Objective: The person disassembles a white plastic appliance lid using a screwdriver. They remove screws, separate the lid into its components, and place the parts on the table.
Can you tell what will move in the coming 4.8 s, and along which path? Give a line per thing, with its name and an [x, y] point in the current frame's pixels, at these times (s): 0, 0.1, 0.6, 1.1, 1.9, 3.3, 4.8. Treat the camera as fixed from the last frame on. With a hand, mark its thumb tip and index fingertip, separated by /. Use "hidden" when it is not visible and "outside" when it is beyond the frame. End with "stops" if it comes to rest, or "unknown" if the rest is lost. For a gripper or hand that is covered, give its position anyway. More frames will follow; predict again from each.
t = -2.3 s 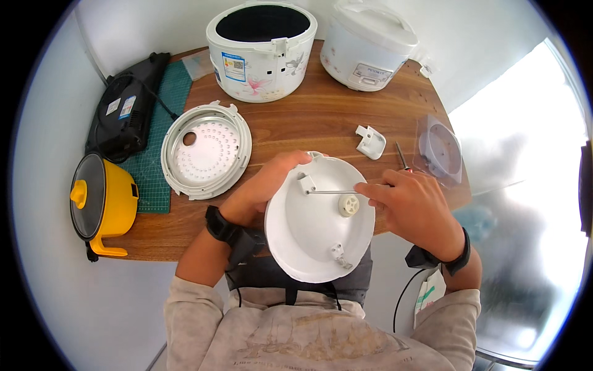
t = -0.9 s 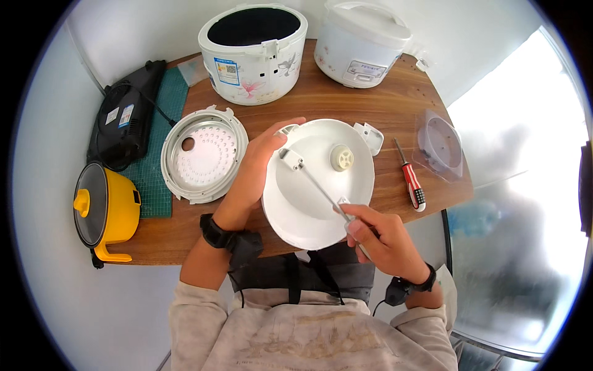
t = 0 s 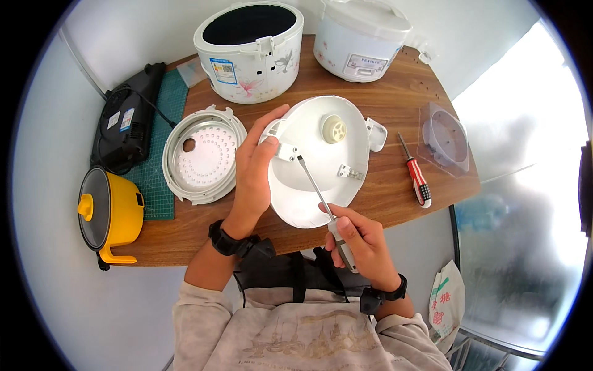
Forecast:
white plastic rice cooker lid: [317, 162] [317, 162] [313, 154] [316, 151] [326, 176] [323, 201] [322, 191]
gray-handled flathead screwdriver: [330, 215] [327, 215] [327, 221] [327, 227] [350, 222] [339, 243] [331, 259]
left hand: [273, 138]/[287, 110] [273, 138]/[287, 110] [277, 149]/[279, 109] [274, 178]/[272, 118] [272, 192]/[274, 128] [278, 207]/[277, 154] [286, 237]/[274, 167]
right hand: [338, 219]/[319, 209] [338, 220]/[318, 209] [335, 223]/[316, 212] [334, 247]/[322, 218] [364, 245]/[353, 211] [349, 258]/[333, 240] [345, 274]/[320, 257]

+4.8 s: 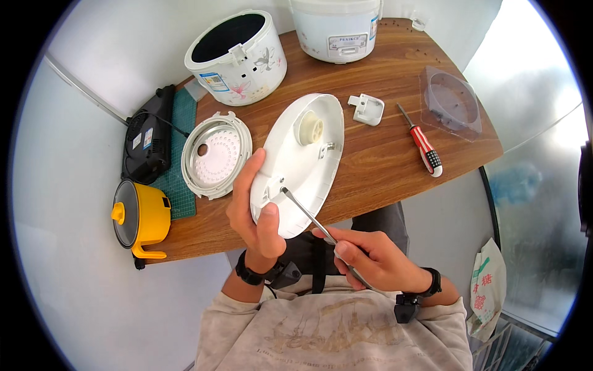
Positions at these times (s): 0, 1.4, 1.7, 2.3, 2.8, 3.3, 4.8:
white plastic rice cooker lid: [298, 165] [308, 186] [304, 183] [294, 170] [295, 171] [293, 172] [291, 178]
gray-handled flathead screwdriver: [325, 234] [362, 189] [362, 187] [322, 234] [320, 235] [320, 235] [332, 212]
left hand: [267, 210]/[254, 151] [266, 198]/[272, 148] [259, 195]/[261, 145] [248, 193]/[250, 142] [250, 196]/[250, 141] [248, 197]/[248, 142] [256, 208]/[249, 155]
right hand: [338, 248]/[316, 233] [375, 193]/[351, 172] [383, 192]/[357, 172] [331, 243]/[310, 230] [328, 247]/[307, 232] [328, 247]/[307, 231] [352, 228]/[328, 200]

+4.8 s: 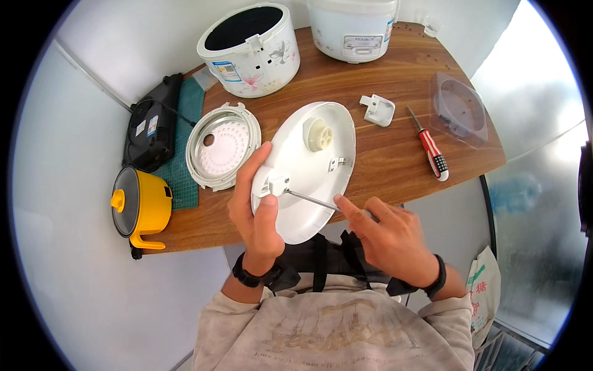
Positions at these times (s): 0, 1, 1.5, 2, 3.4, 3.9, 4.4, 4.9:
white plastic rice cooker lid: [304, 173] [317, 182] [318, 182] [327, 182] [331, 186] stops
gray-handled flathead screwdriver: [341, 210] [391, 175] [402, 160] [380, 168] [349, 146] [340, 128] [313, 121] [341, 122]
left hand: [267, 201]/[262, 146] [257, 167]/[272, 136] [267, 142]/[286, 133] [294, 129]/[311, 128] [301, 132]/[320, 130] stops
right hand: [359, 227]/[339, 197] [391, 195]/[389, 163] [403, 180]/[410, 160] [397, 179]/[393, 163] [374, 152]/[366, 137] [360, 120]/[364, 103] [332, 115]/[340, 89] [371, 114]/[378, 95]

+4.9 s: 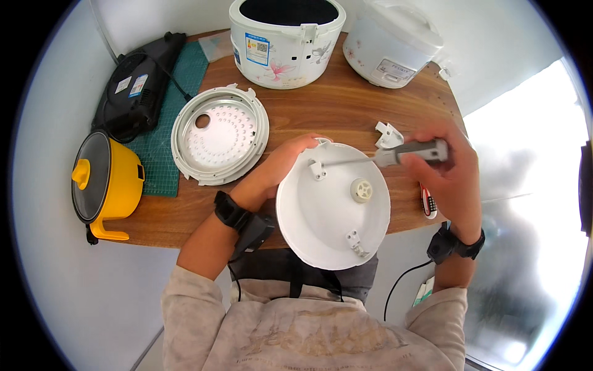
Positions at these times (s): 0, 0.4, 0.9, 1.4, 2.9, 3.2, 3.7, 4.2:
gray-handled flathead screwdriver: [386, 157] [395, 159] [383, 169] hidden [400, 182] stops
left hand: [318, 142]/[334, 145] [315, 140]/[332, 144] [313, 140]/[331, 145] [314, 142]/[323, 140] stops
right hand: [411, 157]/[424, 142] [407, 175]/[420, 173] [395, 178]/[400, 169] [328, 184]/[335, 176] [329, 180]/[331, 175] [333, 187]/[334, 181] [325, 225]/[324, 217] [333, 177]/[338, 174]

